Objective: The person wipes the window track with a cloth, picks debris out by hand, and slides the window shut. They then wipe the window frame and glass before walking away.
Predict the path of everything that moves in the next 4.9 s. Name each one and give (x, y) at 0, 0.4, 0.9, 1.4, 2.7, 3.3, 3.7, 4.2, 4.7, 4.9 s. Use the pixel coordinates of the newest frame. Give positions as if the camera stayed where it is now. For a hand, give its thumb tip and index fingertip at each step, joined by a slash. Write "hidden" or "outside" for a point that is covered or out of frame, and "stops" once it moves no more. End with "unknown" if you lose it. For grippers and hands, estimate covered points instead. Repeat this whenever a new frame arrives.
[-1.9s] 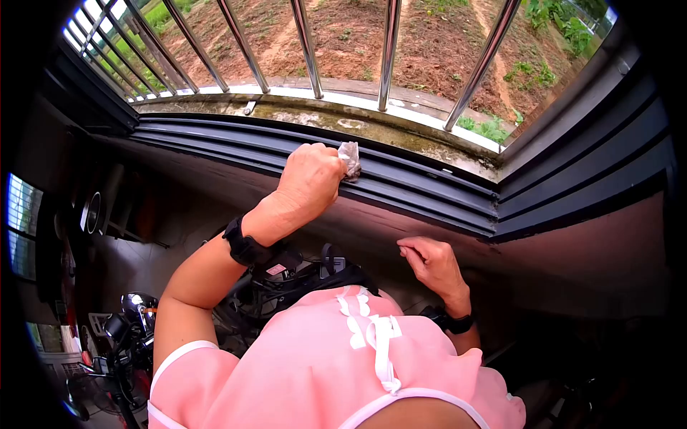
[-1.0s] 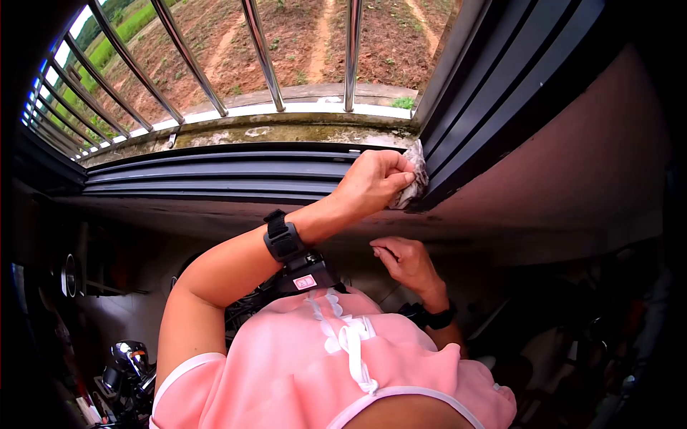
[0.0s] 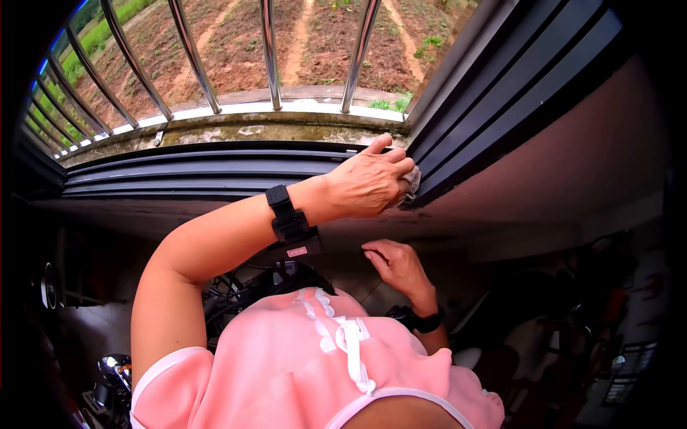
crumpled gray cloth: (411, 182) (411, 186) (378, 221) (392, 200) (181, 175) (141, 164) (83, 188) (107, 186) (223, 180) (299, 181)
left hand: (398, 197)/(400, 189) (393, 200)/(385, 192) (380, 214)/(373, 215) (392, 189)/(403, 178) (170, 174)/(167, 173) (128, 173)/(127, 157) (74, 196)/(76, 189) (103, 200)/(101, 190) (217, 200)/(214, 192) (287, 202)/(287, 195)
right hand: (370, 254)/(369, 248) (364, 253)/(362, 247) (375, 236)/(378, 215) (396, 227)/(390, 215) (312, 219)/(309, 214) (313, 211)/(309, 208) (291, 205)/(288, 204) (283, 211)/(280, 207) (341, 220)/(337, 216) (367, 226)/(364, 219)

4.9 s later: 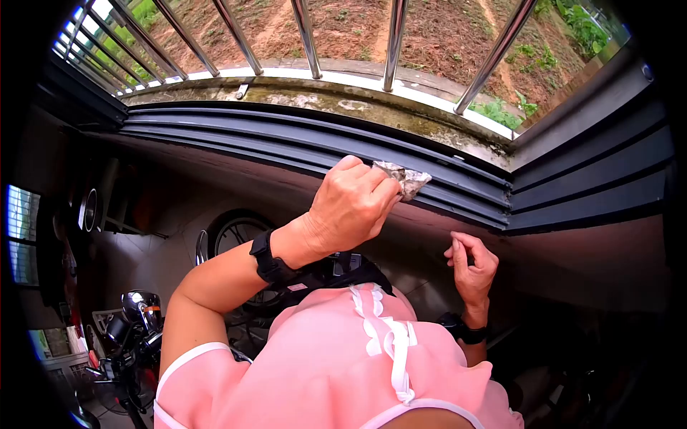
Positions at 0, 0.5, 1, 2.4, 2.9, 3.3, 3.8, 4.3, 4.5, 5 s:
crumpled gray cloth: (406, 180) (522, 221) (240, 117) (185, 105) (170, 120) (176, 123) (182, 121) (184, 124) (185, 121) (188, 119)
left hand: (387, 198)/(391, 192) (508, 236)/(511, 227) (215, 128)/(222, 110) (176, 93)/(172, 96) (163, 119)/(159, 113) (168, 126)/(163, 116) (167, 121)/(169, 115) (169, 126)/(170, 118) (169, 123)/(170, 115) (173, 122)/(174, 115)
right hand: (455, 241)/(454, 233) (490, 264)/(490, 257) (501, 246)/(500, 233) (496, 183)/(509, 179) (495, 181)/(501, 172) (506, 184)/(512, 173) (511, 189)/(514, 182) (506, 179)/(503, 181) (505, 170)/(506, 177) (507, 126)/(502, 128)

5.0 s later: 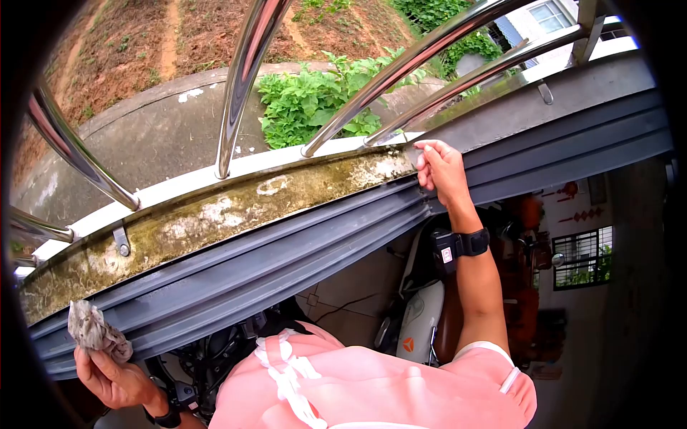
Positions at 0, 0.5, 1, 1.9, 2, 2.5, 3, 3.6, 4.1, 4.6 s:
crumpled gray cloth: (97, 331) (98, 327) (96, 323) (203, 341) (197, 336) (162, 286) (159, 286) (159, 286) (154, 291) (139, 311)
left hand: (91, 352)/(80, 341) (93, 348)/(81, 336) (91, 343)/(78, 332) (198, 368)/(183, 360) (193, 365)/(178, 357) (154, 309)/(143, 298) (153, 306)/(141, 298) (153, 307)/(142, 297) (147, 312)/(137, 300) (133, 331)/(121, 319)
right hand: (424, 149)/(417, 149) (413, 129)/(413, 131) (425, 179)/(422, 173) (420, 184)/(405, 185) (427, 183)/(413, 181) (422, 182)/(413, 179) (413, 187)/(405, 186) (414, 195)/(405, 193) (418, 188)/(420, 174) (423, 198)/(426, 204)

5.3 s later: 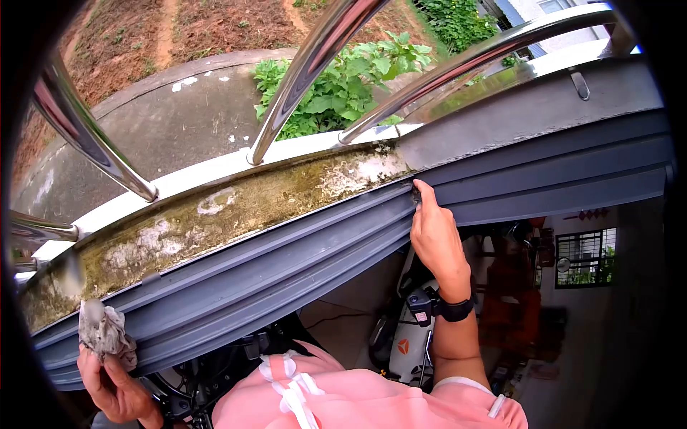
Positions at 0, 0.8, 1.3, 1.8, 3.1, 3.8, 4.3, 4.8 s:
crumpled gray cloth: (106, 334) (112, 348) (109, 347) (109, 339) (93, 328) (100, 332) (94, 339) (96, 331)
left hand: (103, 357)/(89, 343) (115, 371)/(101, 362) (111, 370)/(96, 362) (106, 359)/(93, 350) (91, 351)/(77, 339) (93, 349)/(79, 336) (88, 356)/(75, 344) (92, 353)/(80, 341)
right hand: (420, 206)/(421, 185) (416, 180)/(411, 183) (411, 179)/(408, 182) (423, 180)/(418, 175) (420, 213)/(423, 193) (404, 202)/(400, 194) (414, 215)/(424, 212) (413, 221)/(417, 223)

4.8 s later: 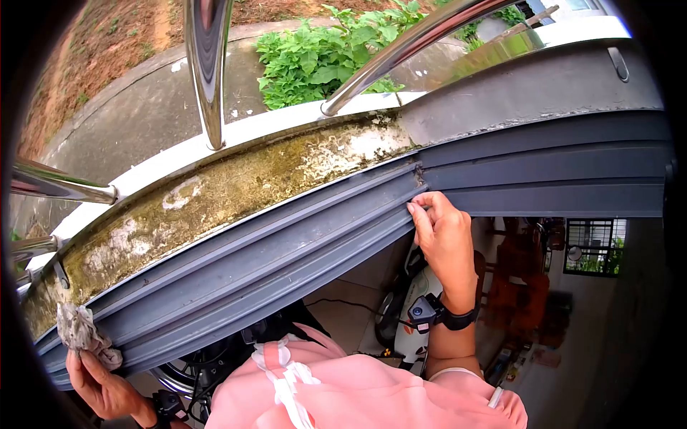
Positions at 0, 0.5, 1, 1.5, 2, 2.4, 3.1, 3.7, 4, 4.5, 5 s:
crumpled gray cloth: (85, 335) (85, 332) (82, 325) (82, 324) (84, 326) (84, 327) (90, 351) (203, 375) (424, 309) (428, 188) (440, 203)
left hand: (83, 356)/(72, 346) (83, 353)/(69, 341) (81, 347)/(68, 336) (84, 345)/(70, 335) (84, 346)/(73, 339) (85, 349)/(73, 342) (94, 377)/(80, 368) (213, 413)/(188, 408) (389, 364)/(434, 334) (410, 200)/(411, 188) (420, 222)/(427, 214)
right hand: (415, 207)/(420, 210) (418, 218)/(425, 212) (416, 212)/(418, 207) (429, 211)/(430, 214) (421, 173)/(429, 179) (397, 143)/(380, 122) (436, 225)/(446, 194) (455, 228)/(454, 224) (462, 226)/(461, 222) (464, 230)/(463, 225) (476, 236)/(473, 232)

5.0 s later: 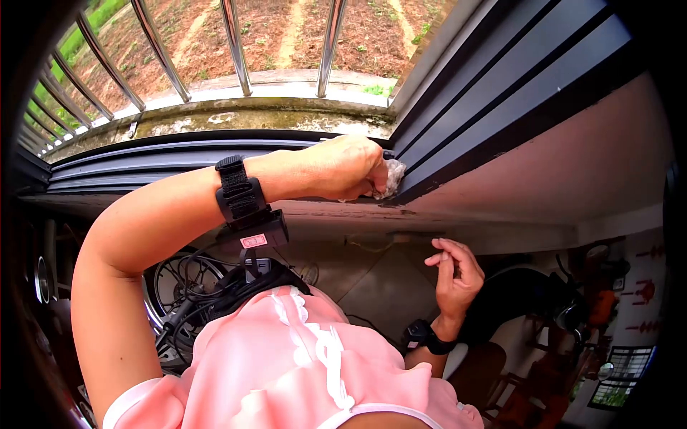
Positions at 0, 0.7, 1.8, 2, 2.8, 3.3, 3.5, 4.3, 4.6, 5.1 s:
crumpled gray cloth: (391, 178) (412, 227) hidden hidden hidden hidden hidden hidden hidden hidden
left hand: (364, 188)/(376, 186) (429, 192)/(416, 189) (178, 104)/(266, 68) (111, 122)/(131, 100) (100, 151)/(109, 142) (97, 164)/(102, 156) (94, 166)/(100, 160) (92, 178)/(97, 173) (94, 181)/(100, 170) (89, 184)/(96, 172)
right hand: (448, 252)/(441, 241) (443, 222)/(449, 204) unknown

